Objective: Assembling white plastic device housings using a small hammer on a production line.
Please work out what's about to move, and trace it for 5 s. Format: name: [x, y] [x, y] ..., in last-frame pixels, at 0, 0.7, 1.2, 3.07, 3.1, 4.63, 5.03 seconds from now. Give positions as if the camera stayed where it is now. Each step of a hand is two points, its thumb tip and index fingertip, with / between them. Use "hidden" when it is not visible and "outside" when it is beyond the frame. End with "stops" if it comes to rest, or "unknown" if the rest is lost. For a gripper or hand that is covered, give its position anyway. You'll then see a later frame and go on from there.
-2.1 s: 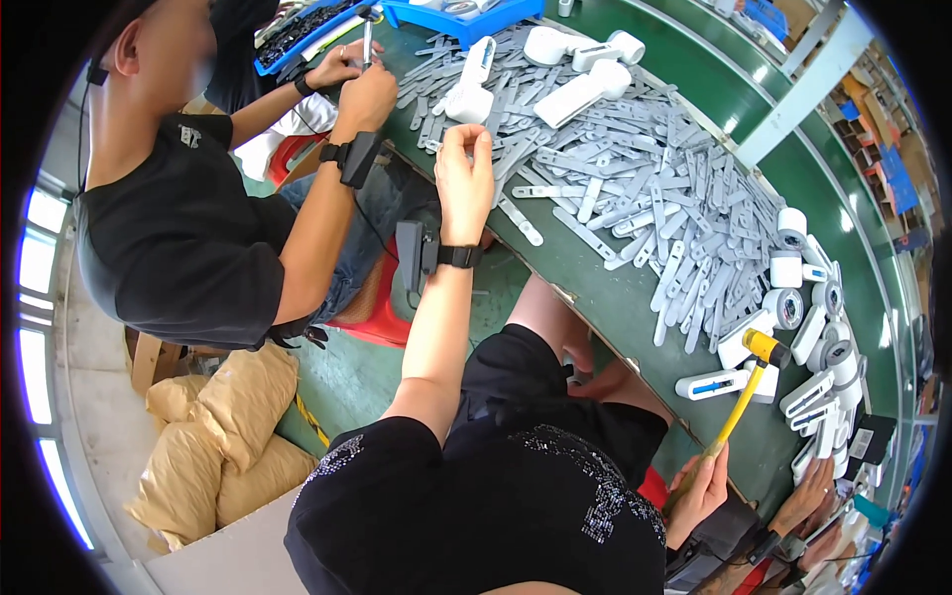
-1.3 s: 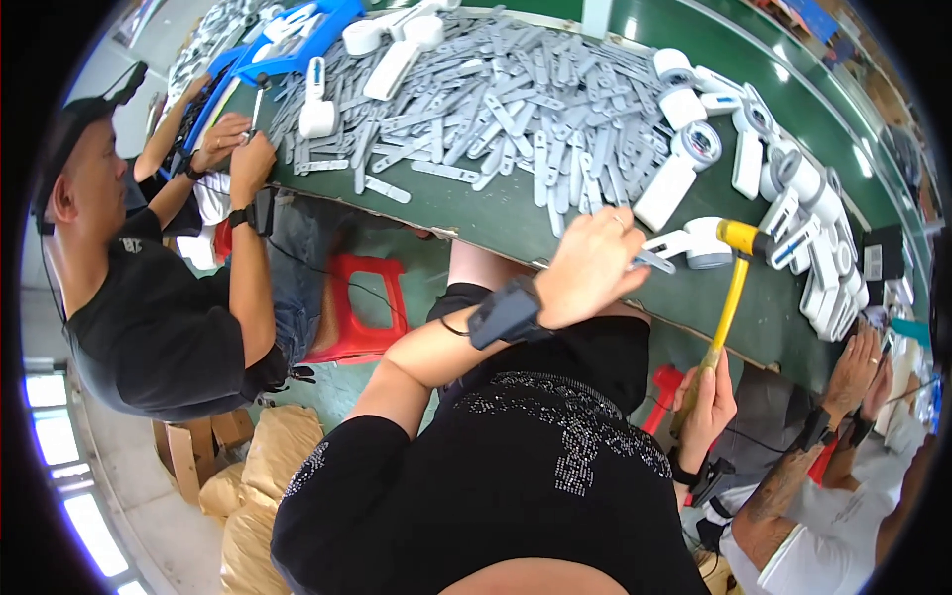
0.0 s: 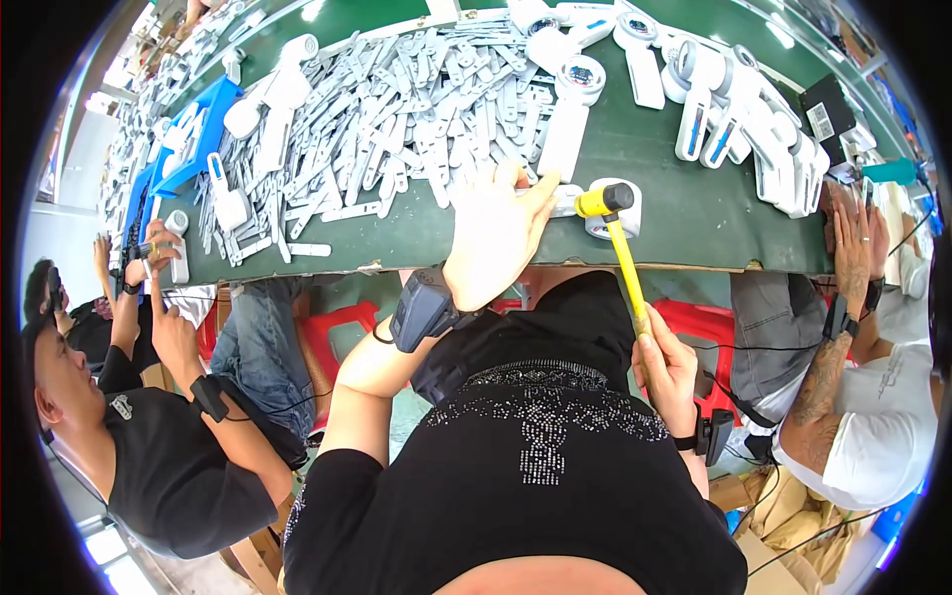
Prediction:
yellow mallet with black tip: [629, 275] [651, 262] [647, 254] [576, 264] [575, 263] [657, 254] [698, 231]
white plastic fan housing: [580, 205] [581, 210] [582, 210] [593, 207] [592, 205] [595, 213] [514, 152]
grey plastic cover strip: [562, 204] [569, 211] [566, 211] [562, 206] [562, 204] [569, 214] [481, 162]
left hand: [546, 204]/[555, 177] [559, 212]/[566, 189] [561, 211]/[564, 198] [547, 226]/[507, 146] [546, 226]/[506, 147] [549, 229]/[561, 188] [439, 180]/[452, 135]
right hand: [642, 338]/[643, 301] [656, 330]/[659, 294] [661, 324]/[668, 283] [616, 337]/[617, 290] [615, 339]/[616, 292] [661, 336]/[671, 297] [684, 306]/[689, 266]

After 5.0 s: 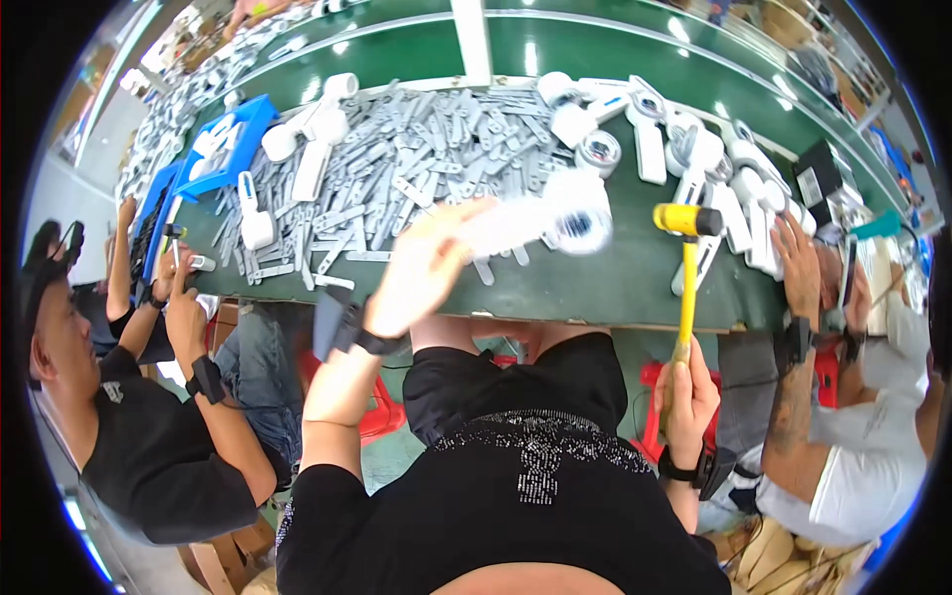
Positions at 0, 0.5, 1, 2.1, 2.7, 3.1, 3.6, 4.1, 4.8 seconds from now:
yellow mallet with black tip: [689, 297] [684, 276] [704, 295] [660, 278] [660, 283] [663, 291] [664, 298] [631, 293] [630, 284]
white plastic fan housing: [535, 220] [387, 39] [409, 37] [409, 37] [409, 37] hidden hidden hidden hidden
white plastic fan housing: [595, 161] [595, 161] [595, 161] [595, 161] [595, 161] [564, 246] stops
grey plastic cover strip: hidden hidden hidden hidden [509, 167] [545, 260] stops
left hand: [467, 238]/[483, 199] [373, 55]/[365, 48] [596, 189]/[574, 136] [507, 175]/[497, 160] [479, 176]/[490, 165] [533, 261]/[526, 254] [532, 258]/[534, 243] [542, 264]/[540, 248] [542, 264]/[550, 254]
right hand: [673, 364]/[679, 328] [676, 341]/[679, 307] [690, 355]/[696, 325] [656, 346]/[660, 313] [657, 349]/[659, 317] [659, 357]/[661, 324] [659, 365]/[663, 332] [642, 361]/[644, 324] [651, 343]/[654, 306]

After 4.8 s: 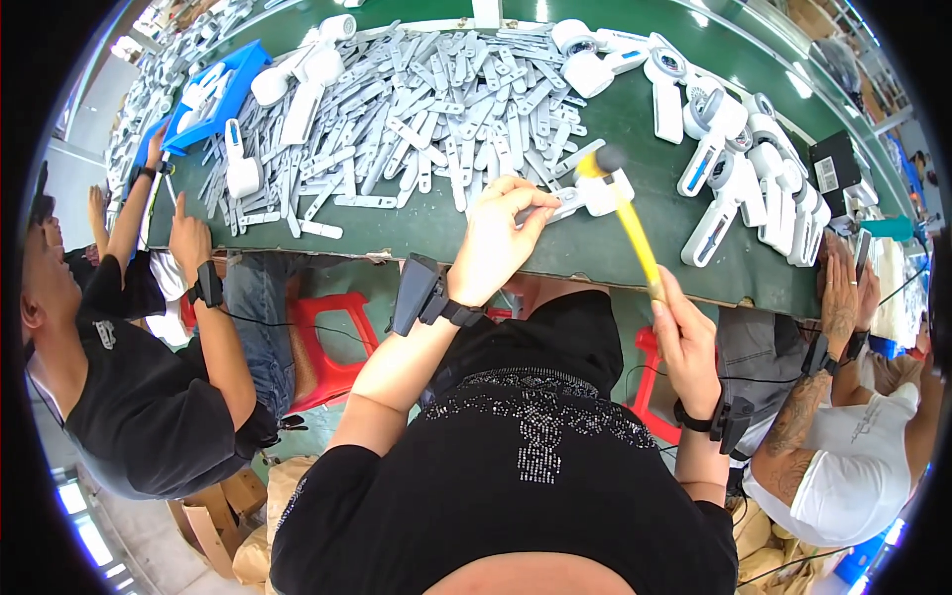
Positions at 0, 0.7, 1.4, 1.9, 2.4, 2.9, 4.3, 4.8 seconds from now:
yellow mallet with black tip: [638, 241] [628, 239] [607, 269] [567, 278] [589, 280] [608, 273] hidden [656, 229]
white plastic fan housing: [576, 198] [577, 196] [575, 211] [573, 211] [577, 207] [574, 212] [232, 45] [232, 45]
grey plastic cover strip: [553, 208] [552, 207] [536, 224] [552, 218] [550, 217] [536, 226] hidden hidden
left hand: [544, 212]/[554, 203] [546, 214]/[551, 197] [539, 240]/[529, 215] [534, 243]/[507, 188] [536, 243]/[510, 189] [535, 241]/[510, 190] [467, 214]/[484, 201] [251, 209]/[245, 202]
right hand: [657, 306]/[663, 267] [657, 306]/[658, 267] [646, 340]/[650, 298] [616, 342]/[616, 298] [623, 347]/[624, 308] [638, 338]/[642, 298] unknown

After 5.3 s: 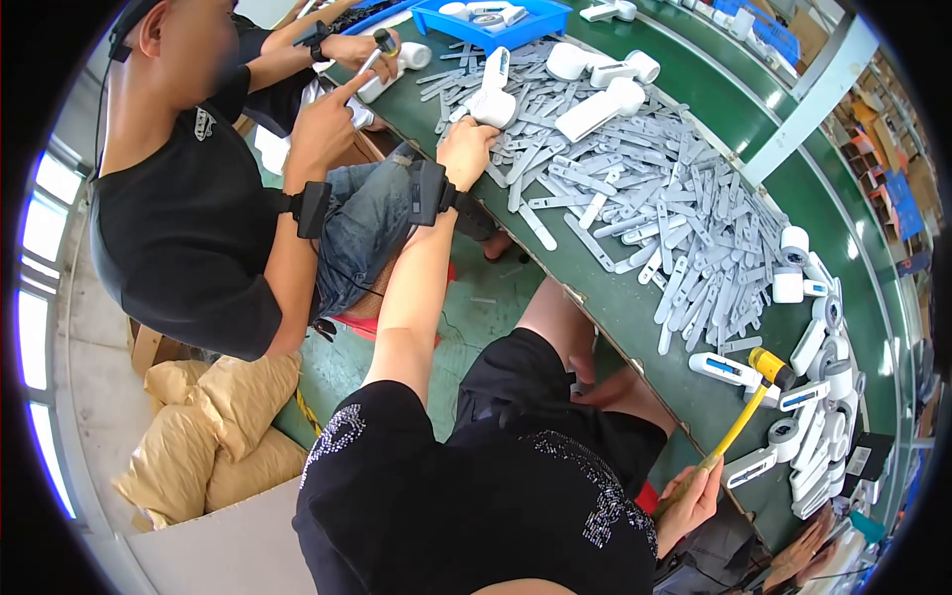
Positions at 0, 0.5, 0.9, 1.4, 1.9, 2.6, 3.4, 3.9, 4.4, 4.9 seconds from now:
yellow mallet with black tip: [739, 422] [739, 421] [734, 428] [740, 456] [747, 446] [734, 462] [724, 456] [699, 448] [714, 448] [715, 446]
white plastic fan housing: [739, 375] [739, 375] [739, 375] [748, 377] [718, 390] stops
grey plastic cover strip: hidden [491, 146] [576, 177] [734, 376] [701, 378] [698, 390] [700, 389] [700, 389] [692, 379] [695, 382]
left hand: [489, 141]/[494, 132] [487, 139]/[485, 130] [568, 178]/[571, 176] [732, 381]/[742, 351] [690, 384]/[703, 362] [691, 377]/[718, 368] [689, 386]/[713, 376] [695, 384]/[715, 378] [693, 380]/[700, 376] [693, 382]/[701, 379]
right hand: [703, 471]/[717, 449] [701, 471]/[717, 450] [698, 477]/[713, 455] [698, 498]/[718, 477] [712, 482]/[729, 462] [697, 499]/[714, 479] [684, 500]/[704, 478] [667, 499]/[689, 476] [679, 500]/[703, 479] [687, 498]/[709, 475]

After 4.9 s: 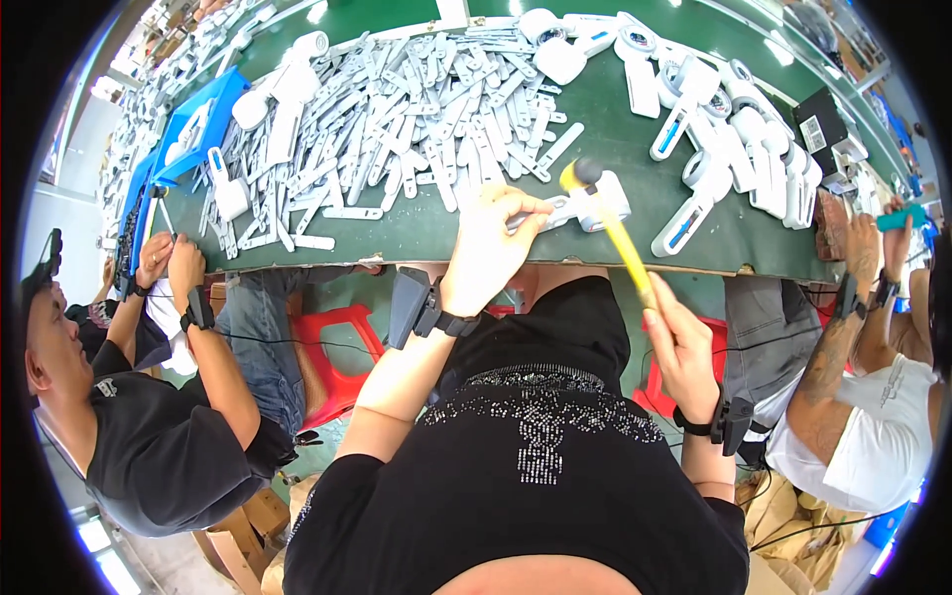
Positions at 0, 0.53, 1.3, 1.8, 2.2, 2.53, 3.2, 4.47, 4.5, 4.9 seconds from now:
yellow mallet with black tip: [625, 247] [591, 260] [546, 273] [554, 260] [615, 255] [540, 278] [593, 258] [727, 207] stops
white plastic fan housing: [567, 208] [562, 209] [560, 205] [561, 200] [554, 208] [562, 204] [561, 210] [372, 17] [370, 14] [368, 7]
grey plastic cover strip: [541, 216] [524, 220] [533, 211] [534, 206] [527, 216] [532, 212] [527, 219] [350, 41] [350, 33] hidden
left hand: [540, 217]/[545, 208] [524, 235]/[510, 211] [520, 233]/[490, 180] [517, 234]/[489, 180] [526, 235]/[490, 177] [525, 234]/[491, 178] [527, 234]/[493, 180] [346, 41]/[342, 36] [343, 33]/[337, 31] [350, 7]/outside
right hand: [647, 315]/[649, 276] [631, 327]/[633, 284] [599, 334]/[594, 290] [600, 332]/[597, 285] [630, 326]/[634, 283] [590, 340]/[586, 297] [621, 326]/[625, 283] [709, 269]/[714, 239] stops

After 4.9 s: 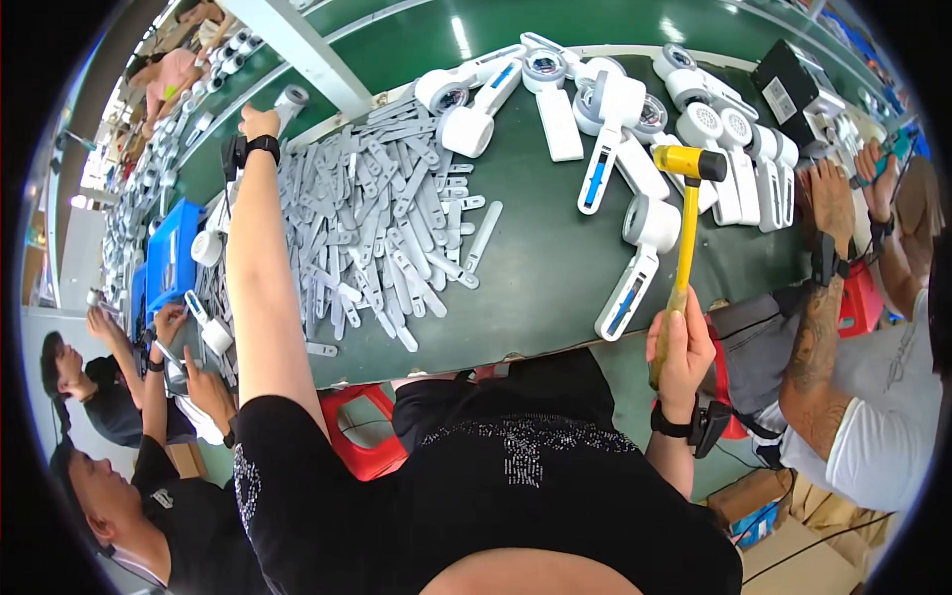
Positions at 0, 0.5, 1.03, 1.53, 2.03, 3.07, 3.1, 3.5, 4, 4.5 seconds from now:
yellow mallet with black tip: [686, 241] [698, 218] [574, 222] [568, 234] [564, 238] [589, 271] [591, 268] [609, 282] [635, 292] [596, 307]
white plastic fan housing: [284, 109] [255, 137] stops
white plastic fan housing: [637, 272] [637, 272] [555, 286] [537, 283] [541, 283] [513, 298] [513, 298] [513, 298] [519, 287] [528, 286]
grey plastic cover strip: [482, 237] [482, 237] [482, 237] [482, 237] [482, 237] [489, 217] [486, 223] [444, 255] [498, 294] [510, 297]
left hand: [270, 110]/[250, 102] [307, 130]/[299, 139] [482, 246]/[470, 230] [499, 303]/[497, 295] [499, 310]/[494, 298] [486, 229]/[485, 222] [480, 230]/[481, 221] [443, 293]/[442, 272] [487, 302]/[486, 279] [498, 305]/[501, 279]
right hand: [674, 315]/[680, 278] [670, 286]/[688, 248] [556, 293]/[579, 242] [549, 314]/[568, 260] [549, 321]/[567, 266] [575, 349]/[595, 294] [575, 349]/[596, 295] [588, 363]/[614, 311] [599, 374]/[627, 324] [604, 385]/[615, 337]

